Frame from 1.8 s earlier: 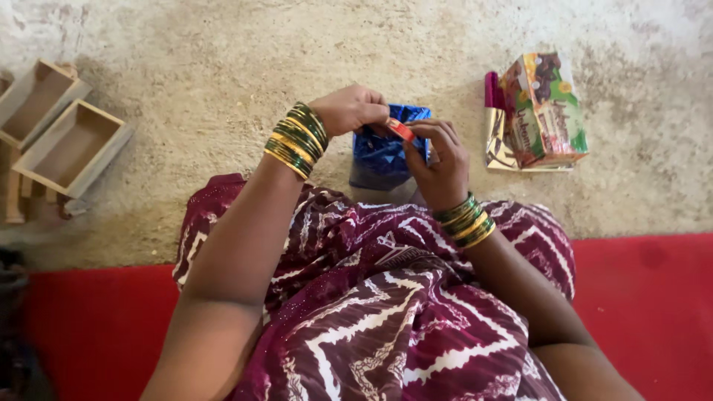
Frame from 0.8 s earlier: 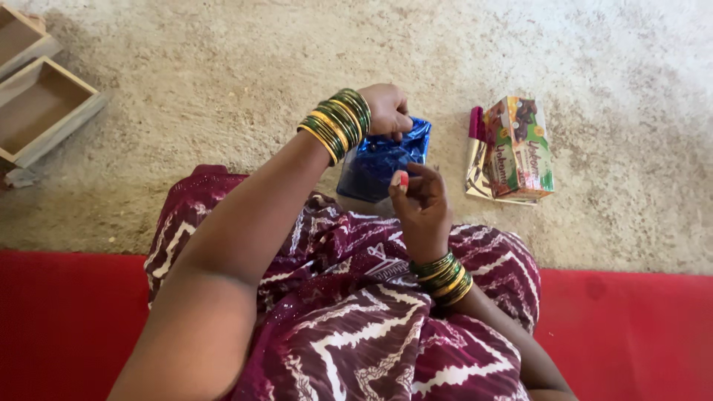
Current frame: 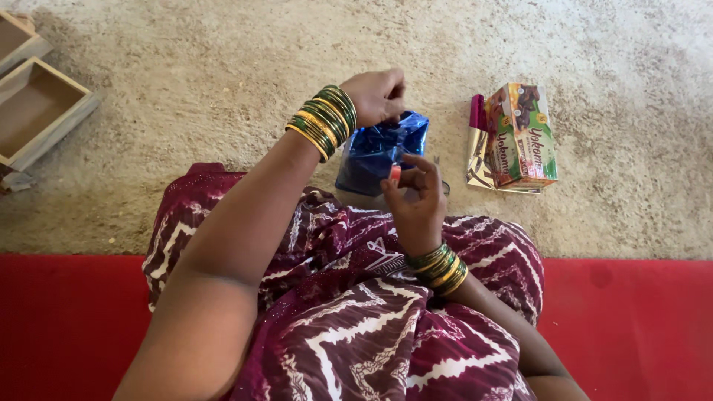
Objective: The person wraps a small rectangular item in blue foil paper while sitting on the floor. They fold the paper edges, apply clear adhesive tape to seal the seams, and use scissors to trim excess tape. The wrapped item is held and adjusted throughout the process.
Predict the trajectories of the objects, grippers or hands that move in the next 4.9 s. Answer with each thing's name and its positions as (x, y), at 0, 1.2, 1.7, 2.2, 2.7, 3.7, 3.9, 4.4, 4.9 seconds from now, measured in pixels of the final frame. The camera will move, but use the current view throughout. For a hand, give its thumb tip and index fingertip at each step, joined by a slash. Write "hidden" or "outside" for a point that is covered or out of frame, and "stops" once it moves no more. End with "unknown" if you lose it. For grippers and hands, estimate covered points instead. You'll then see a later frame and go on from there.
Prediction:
box wrapped in blue foil: (383, 151) (395, 145) (390, 146) (388, 145) (392, 144) (396, 134) stops
small red-cored roll of clear tape: (394, 175) (507, 101) (444, 161) (432, 172) (444, 165) (437, 182) (434, 180) (431, 183) (426, 192)
left hand: (400, 111)/(395, 102) (393, 154)/(397, 136) (386, 159)/(386, 152) (380, 158)/(381, 154) (392, 159)/(395, 142) (427, 183)/(435, 162) (423, 188)/(431, 171) (422, 195)/(427, 176) (417, 202)/(422, 184)
right hand: (386, 184)/(404, 158) (525, 93)/(526, 84) (452, 155)/(451, 148) (433, 165)/(432, 159) (452, 164)/(455, 144) (447, 179)/(449, 159) (455, 187)/(456, 162) (454, 200)/(445, 180) (458, 193)/(447, 197)

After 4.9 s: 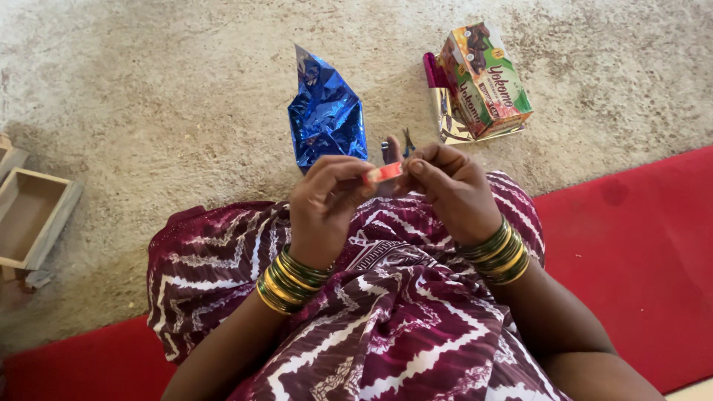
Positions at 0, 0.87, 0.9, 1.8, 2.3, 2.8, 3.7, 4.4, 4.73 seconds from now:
box wrapped in blue foil: (328, 125) (328, 125) (328, 125) (328, 125) (328, 125) (328, 125) (328, 125) (329, 143) (327, 144)
small red-cored roll of clear tape: (383, 174) (360, 202) (359, 201) (393, 231) (400, 209) (387, 207) (318, 226) (348, 197) (348, 197)
left hand: (375, 186)/(373, 168) (353, 206)/(374, 170) (345, 205)/(371, 171) (384, 207)/(388, 184) (409, 220)/(391, 194) (399, 210)/(386, 191) (349, 223)/(346, 221) (362, 204)/(358, 200) (363, 200)/(361, 194)
right hand: (417, 163)/(409, 170) (419, 176)/(407, 181) (421, 174)/(408, 179) (414, 194)/(410, 202) (418, 189)/(412, 198) (410, 191)/(406, 200) (389, 134)/(387, 80) (378, 118)/(354, 112) (376, 133)/(368, 136)

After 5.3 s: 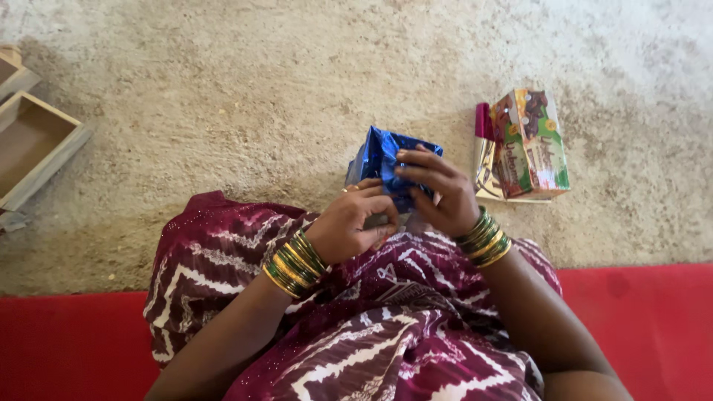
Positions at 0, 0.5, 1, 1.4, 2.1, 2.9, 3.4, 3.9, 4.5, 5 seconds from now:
box wrapped in blue foil: (393, 169) (397, 170) (399, 169) (401, 172) (390, 171) (392, 156) (387, 156) (389, 156) (396, 165) (397, 159)
small red-cored roll of clear tape: (378, 223) (377, 223) (360, 218) (355, 209) (347, 225) (356, 216) (372, 185) (366, 192) (388, 188) (393, 184)
left hand: (395, 233)/(391, 225) (391, 231)/(390, 223) (382, 218)/(381, 215) (360, 209)/(357, 210) (353, 215)/(352, 216) (354, 195)/(355, 194) (370, 168)/(372, 168) (374, 166)/(374, 170) (388, 160)/(385, 163) (393, 154)/(390, 157)
right hand: (416, 185)/(400, 167) (408, 195)/(402, 184) (402, 202)/(405, 194) (394, 204)/(394, 196) (383, 211)/(374, 197) (399, 201)/(385, 180) (396, 197)/(383, 178) (397, 197)/(387, 186) (369, 214)/(404, 189) (384, 196)/(397, 188)

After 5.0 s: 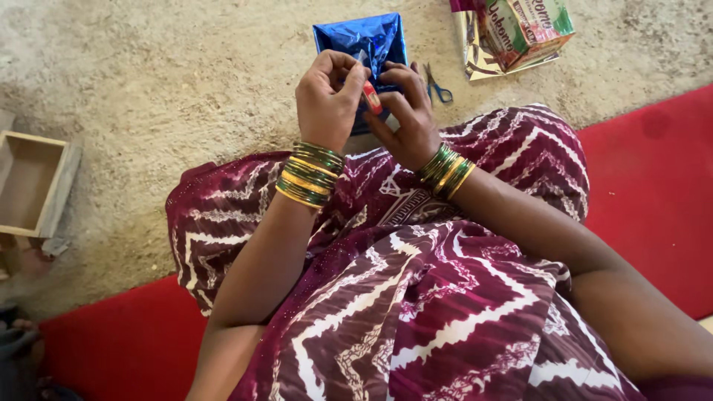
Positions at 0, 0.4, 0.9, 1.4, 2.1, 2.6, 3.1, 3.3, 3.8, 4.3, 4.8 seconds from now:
small red-cored roll of clear tape: (371, 98) (369, 99) (365, 105) (362, 106) (354, 100) (360, 100) (358, 97) (359, 96) (362, 105) (360, 111) (357, 114)
left hand: (360, 65)/(358, 69) (362, 60)/(356, 68) (361, 84)/(352, 83) (353, 85)/(347, 83) (344, 78)/(337, 75) (344, 65)/(342, 65) (344, 50)/(340, 56) (348, 42)/(341, 48) (349, 33)/(343, 38) (349, 27)/(341, 31) (340, 23)/(334, 29)
right hand: (368, 115)/(377, 100) (363, 116)/(377, 103) (360, 119)/(374, 106) (357, 121)/(371, 109) (354, 120)/(366, 108) (360, 117)/(371, 105) (355, 112)/(362, 97) (356, 109)/(366, 97) (356, 116)/(371, 112) (353, 124)/(370, 121) (348, 122)/(367, 120)

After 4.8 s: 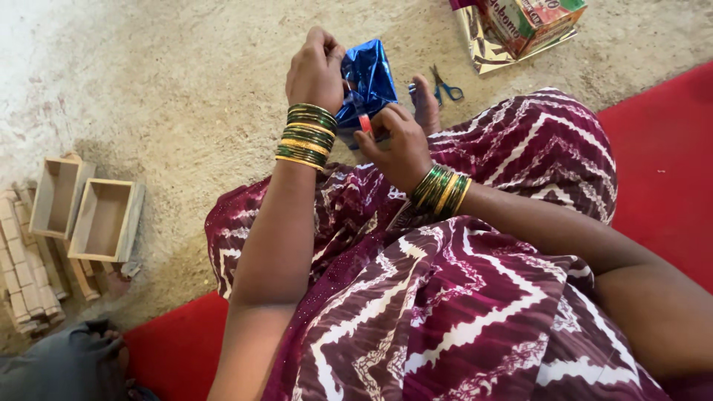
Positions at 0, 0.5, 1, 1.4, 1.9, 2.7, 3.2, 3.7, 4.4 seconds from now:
small red-cored roll of clear tape: (367, 126) (365, 135) (368, 133) (372, 128) (383, 114) (397, 75) (392, 52) (402, 53) (426, 95)
left hand: (341, 45)/(336, 51) (343, 47)/(339, 54) (336, 46)/(331, 51) (337, 47)/(332, 50) (343, 46)/(337, 49) (364, 82)/(343, 47) (376, 95)/(343, 51) (375, 96)/(331, 35) (376, 105)/(359, 72)
right hand: (359, 134)/(376, 129) (356, 145)/(375, 138) (360, 144)/(376, 135) (367, 139)/(377, 132) (380, 114)/(389, 115) (394, 60)/(400, 72) (378, 44)/(396, 53) (389, 41)/(408, 52) (420, 99)/(421, 91)

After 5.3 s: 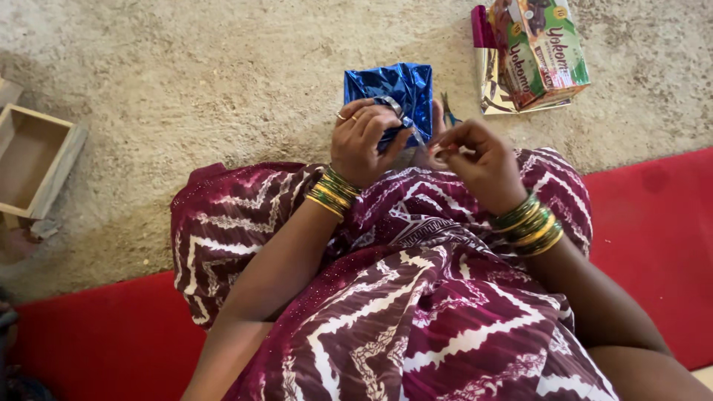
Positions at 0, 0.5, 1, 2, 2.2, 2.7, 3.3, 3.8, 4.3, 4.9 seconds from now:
small red-cored roll of clear tape: (442, 155) (414, 155) (420, 152) (421, 151) (429, 172) (437, 210) (412, 155) (407, 160) (406, 151) (408, 185)
left hand: (411, 130)/(396, 123) (411, 134)/(388, 115) (420, 133)/(394, 113) (403, 130)/(405, 106) (401, 133)/(411, 114) (406, 139)/(411, 124) (403, 144)/(404, 119) (401, 142)/(398, 117) (402, 132)/(402, 106) (402, 126)/(403, 105)
right hand: (449, 150)/(446, 147) (408, 106)/(405, 96) (423, 110)/(421, 100) (438, 130)/(439, 130) (464, 168)/(463, 170) (437, 162)/(433, 160) (423, 121)/(425, 123) (421, 141)/(424, 138) (439, 160)/(443, 159) (441, 167)/(441, 159)

